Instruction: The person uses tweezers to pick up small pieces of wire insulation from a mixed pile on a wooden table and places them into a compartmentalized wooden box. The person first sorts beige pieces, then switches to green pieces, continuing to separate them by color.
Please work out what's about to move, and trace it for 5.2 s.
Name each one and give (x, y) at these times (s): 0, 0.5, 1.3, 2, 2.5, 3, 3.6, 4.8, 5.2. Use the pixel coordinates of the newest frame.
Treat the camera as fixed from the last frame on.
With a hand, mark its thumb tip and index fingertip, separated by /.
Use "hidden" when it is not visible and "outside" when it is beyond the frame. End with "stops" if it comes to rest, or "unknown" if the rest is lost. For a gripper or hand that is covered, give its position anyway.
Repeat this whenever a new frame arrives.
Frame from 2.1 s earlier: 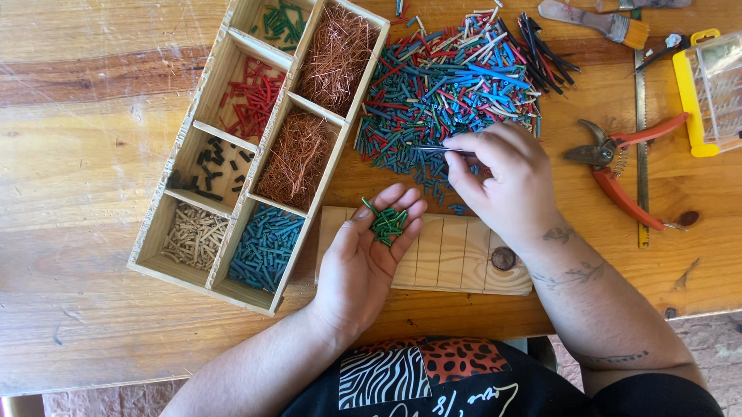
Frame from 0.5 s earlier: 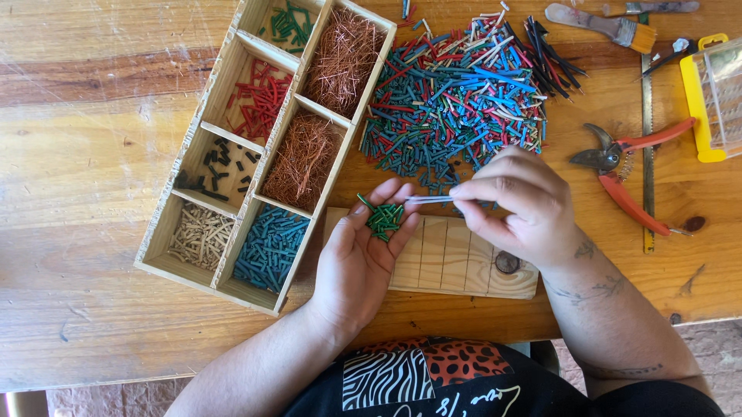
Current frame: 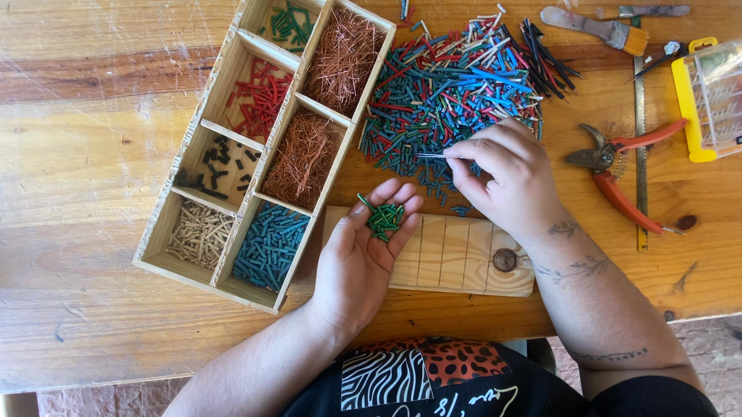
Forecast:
metal tweezers: (450, 156) (445, 163) (436, 188) (439, 153) (433, 207) (440, 154) (443, 173) hidden hidden
handful of green wire insulation pieces: (384, 218) (384, 217) (385, 217) (383, 218) (384, 214) (386, 218) (394, 224) (406, 238) (406, 238)
left hand: (366, 209)/(394, 183) (365, 209)/(392, 181) (365, 209)/(392, 181) (365, 209)/(392, 181) (365, 206)/(393, 177) (367, 211)/(393, 183) (375, 214)/(404, 189) (389, 224)/(421, 202) (389, 224)/(421, 202)
right hand: (452, 154)/(445, 150) (459, 160)/(453, 153) (448, 185)/(442, 181) (450, 153)/(442, 151) (453, 209)/(435, 193) (439, 155)/(431, 145) (456, 176)/(445, 169) (423, 155)/(416, 154) (426, 156)/(417, 154)

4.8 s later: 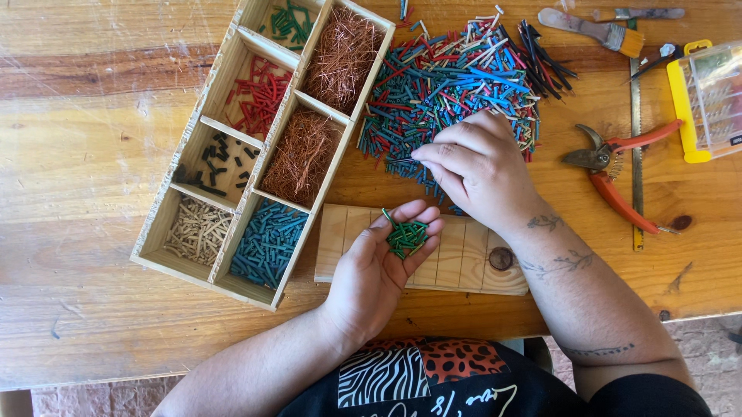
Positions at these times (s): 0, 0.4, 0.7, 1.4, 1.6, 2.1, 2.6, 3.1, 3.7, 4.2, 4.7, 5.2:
metal tweezers: hidden hidden (435, 160) (593, 192) (560, 187) (575, 151) (552, 168) (543, 150) (530, 191) (521, 161) (529, 155) (528, 153)
handful of green wire insulation pieces: (406, 236) (406, 236) (398, 229) (419, 234) (425, 216) (414, 212) (434, 220) (438, 219) (435, 222) (434, 225) stops
left hand: (389, 223)/(421, 201) (389, 223)/(421, 201) (381, 218)/(411, 194) (402, 219)/(433, 199) (407, 201)/(440, 182) (395, 196)/(427, 186) (412, 204)/(445, 197) (416, 205)/(450, 199) (415, 202)/(450, 195) (415, 205)/(449, 201) (417, 207)/(453, 203) (418, 208)/(455, 204)
right hand: (424, 153)/(416, 153) (427, 154)/(417, 153) (452, 157)/(440, 153) (590, 202)/(590, 192) (572, 183)/(573, 165) (558, 149)/(559, 144) (527, 168)/(531, 166) (527, 154)/(527, 152) (512, 196)/(514, 193) (502, 161)/(504, 160) (508, 153)/(512, 153) (513, 150)/(512, 151)

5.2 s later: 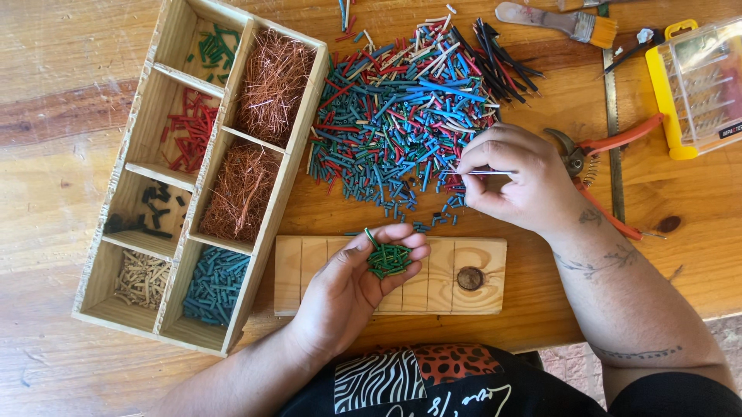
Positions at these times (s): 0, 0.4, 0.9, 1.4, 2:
metal tweezers: (480, 173) (485, 173) (476, 196) (460, 196) (477, 201)
left hand: (365, 239)/(408, 230) (367, 240)/(406, 228) (362, 237)/(403, 224) (363, 239)/(404, 228) (360, 235)/(398, 218)
right hand: (465, 168)/(462, 171) (467, 171)/(468, 175) (454, 189)/(459, 189) (439, 188)/(442, 189) (455, 197)/(460, 196)

